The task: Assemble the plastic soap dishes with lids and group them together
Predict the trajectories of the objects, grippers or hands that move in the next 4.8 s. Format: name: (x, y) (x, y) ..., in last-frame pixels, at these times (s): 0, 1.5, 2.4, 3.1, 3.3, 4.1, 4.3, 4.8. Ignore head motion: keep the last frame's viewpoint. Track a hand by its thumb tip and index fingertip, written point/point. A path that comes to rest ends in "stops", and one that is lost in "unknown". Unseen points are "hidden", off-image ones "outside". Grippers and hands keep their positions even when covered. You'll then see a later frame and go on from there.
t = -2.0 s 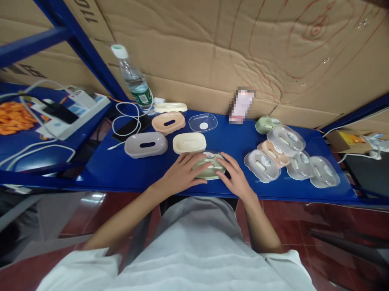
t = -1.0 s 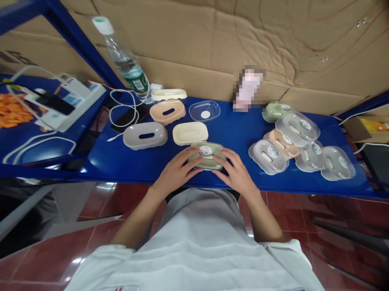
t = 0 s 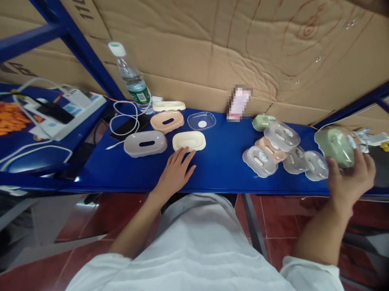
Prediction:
green soap dish with clear lid: (337, 146) (298, 132) stops
cream soap dish tray: (189, 141) (191, 154) (191, 154) (195, 153) (195, 153) hidden hidden hidden
gray slotted soap dish body: (145, 143) (145, 143) (145, 143) (176, 147) (195, 148) (190, 152) (190, 152) (187, 148)
clear lid with sticker: (202, 120) (200, 123) (196, 145) (207, 132) (207, 130) (208, 131) (208, 130) (188, 144)
left hand: (194, 166)/(196, 151) (190, 166)/(192, 163) (190, 166)/(194, 153) (175, 160)/(180, 153) (196, 159)/(204, 153) (185, 159)/(188, 154) (182, 160)/(183, 147) (180, 157)/(179, 141)
right hand: (321, 155)/(351, 148) (202, 131)/(199, 130) (195, 152)/(192, 140) (207, 147)/(198, 136) (210, 148)/(203, 136) (211, 144)/(209, 131) (214, 139)/(212, 129) (199, 155)/(192, 146)

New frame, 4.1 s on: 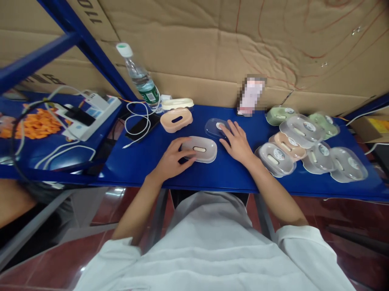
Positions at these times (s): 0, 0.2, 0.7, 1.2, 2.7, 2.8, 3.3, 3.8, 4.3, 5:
gray slotted soap dish body: (199, 150) (199, 150) (195, 145) (195, 144) (220, 129) (228, 126) (238, 125) stops
clear lid with sticker: (217, 127) (218, 126) (196, 141) (195, 140) (221, 126) (228, 123) (239, 122) stops
peach slotted soap dish body: (176, 120) (176, 120) (176, 120) (176, 120) (176, 117) (180, 119) (192, 154) (217, 135) (198, 149) (200, 138)
cream soap dish tray: (177, 103) (177, 103) (177, 103) (177, 103) (177, 103) (177, 103) (179, 107) (183, 122) hidden hidden
left hand: (193, 157)/(197, 152) (191, 157)/(192, 144) (189, 155)/(188, 139) (188, 154)/(188, 140) (178, 127)/(178, 121) (182, 133)/(182, 127) (179, 126)/(178, 111) (177, 133)/(180, 130) (190, 156)/(192, 132) (197, 151)/(197, 126)
right hand: (220, 141)/(218, 127) (223, 136)/(222, 125) (207, 152)/(201, 143) (208, 153)/(200, 142) (227, 139)/(225, 125) (232, 137)/(234, 122) (204, 160)/(199, 150) (212, 147)/(215, 141) (204, 167)/(203, 157) (210, 148)/(206, 143)

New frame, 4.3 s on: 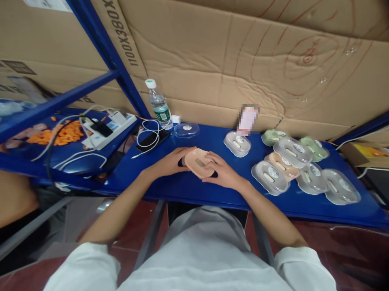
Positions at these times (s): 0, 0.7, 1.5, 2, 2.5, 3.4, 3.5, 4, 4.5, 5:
gray slotted soap dish body: (237, 144) (237, 144) (237, 144) (237, 144) (237, 144) (222, 145) (216, 148) (193, 143) (187, 138) (178, 138)
clear lid with sticker: (238, 141) (238, 141) (238, 141) (238, 141) (238, 141) (223, 143) (217, 146) (193, 141) (187, 136) (178, 136)
peach slotted soap dish body: (199, 162) (203, 153) (201, 154) (201, 154) (204, 152) (188, 135) (190, 135) (184, 125) stops
clear lid with sticker: (187, 129) (187, 129) (187, 131) (200, 138) (205, 149) (188, 133) (190, 133) (184, 123) stops
gray soap dish with clear lid: (292, 152) (292, 152) (292, 152) (292, 152) (292, 152) (292, 152) (292, 152) (292, 152) (288, 146) (200, 160)
left hand: (192, 169)/(196, 148) (198, 165)/(200, 143) (192, 141)/(193, 134) (194, 142)/(196, 138) (202, 161)/(204, 152) (183, 143)/(184, 132) (186, 141)/(187, 132) (194, 148)/(195, 137) (187, 146)/(192, 137) (179, 145)/(187, 136)
right hand: (204, 180)/(204, 171) (211, 163)/(207, 158) (209, 167)/(205, 158) (210, 164)/(214, 142) (213, 161)/(207, 152) (229, 153)/(225, 142) (224, 155)/(218, 145) (217, 148)/(214, 132) (285, 155)/(294, 139) (204, 171)/(200, 152)

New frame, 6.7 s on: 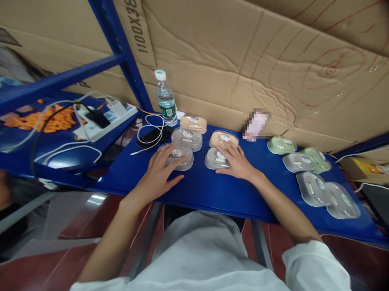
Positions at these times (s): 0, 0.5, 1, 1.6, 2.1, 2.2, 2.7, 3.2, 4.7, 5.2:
peach soap dish with clear lid: (224, 141) (220, 130) (220, 130) (220, 130) (220, 130) (220, 130) (220, 130) (220, 130) hidden hidden
gray soap dish with clear lid: (218, 158) (217, 144) stops
gray soap dish: (298, 162) (291, 161) (260, 163) (223, 165) (208, 163) stops
clear lid with sticker: (300, 161) (291, 159) (260, 161) (223, 163) (209, 160) stops
green soap dish with clear lid: (281, 145) (281, 145) (281, 145) (281, 145) (277, 150) (268, 156) (232, 136) (199, 120) stops
gray soap dish with clear lid: (313, 188) (313, 188) (313, 188) (313, 188) (313, 188) (313, 188) (313, 188) (313, 188) (227, 128) (229, 126)
left hand: (181, 172)/(187, 157) (188, 178)/(195, 171) (220, 168)/(220, 162) (219, 192)/(226, 182) (206, 183)/(213, 173) (204, 182)/(211, 173) (195, 178)/(196, 162) (193, 177)/(196, 163) (198, 137)/(199, 130) (207, 132)/(208, 116)
right hand: (217, 171)/(216, 146) (281, 163)/(287, 151) unknown

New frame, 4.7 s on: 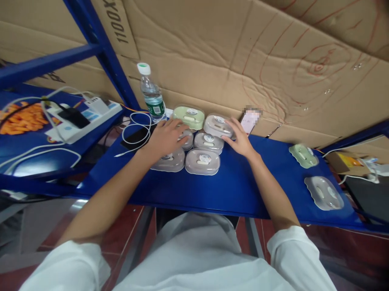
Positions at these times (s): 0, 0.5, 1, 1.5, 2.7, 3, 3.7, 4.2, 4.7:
green soap dish with clear lid: (303, 155) (303, 155) (303, 155) (303, 155) (303, 155) (303, 155) (293, 157) (289, 152) (287, 152)
gray soap dish with clear lid: (324, 192) (324, 192) (324, 192) (324, 192) (189, 132) (175, 131) stops
left hand: (188, 136)/(189, 128) (197, 131)/(198, 114) (183, 122)/(183, 110) (181, 127)/(182, 112) (162, 171)/(162, 158) stops
right hand: (222, 137)/(224, 120) (221, 137)/(225, 120) (222, 133)/(227, 116) (234, 138)/(238, 121) (191, 149)/(193, 124) (187, 143)/(188, 120) (286, 162)/(298, 154) (284, 157)/(293, 150) (282, 157)/(289, 150)

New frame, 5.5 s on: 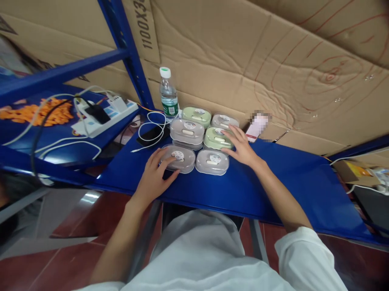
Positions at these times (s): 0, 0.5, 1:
gray soap dish: (212, 162) (218, 177) (224, 189)
clear lid with sticker: (213, 160) (219, 174) (248, 168)
left hand: (177, 170)/(177, 159) (183, 178)/(189, 170) (219, 202)/(224, 192)
right hand: (222, 151)/(222, 133) (220, 191)/(214, 179) (249, 178)/(245, 170)

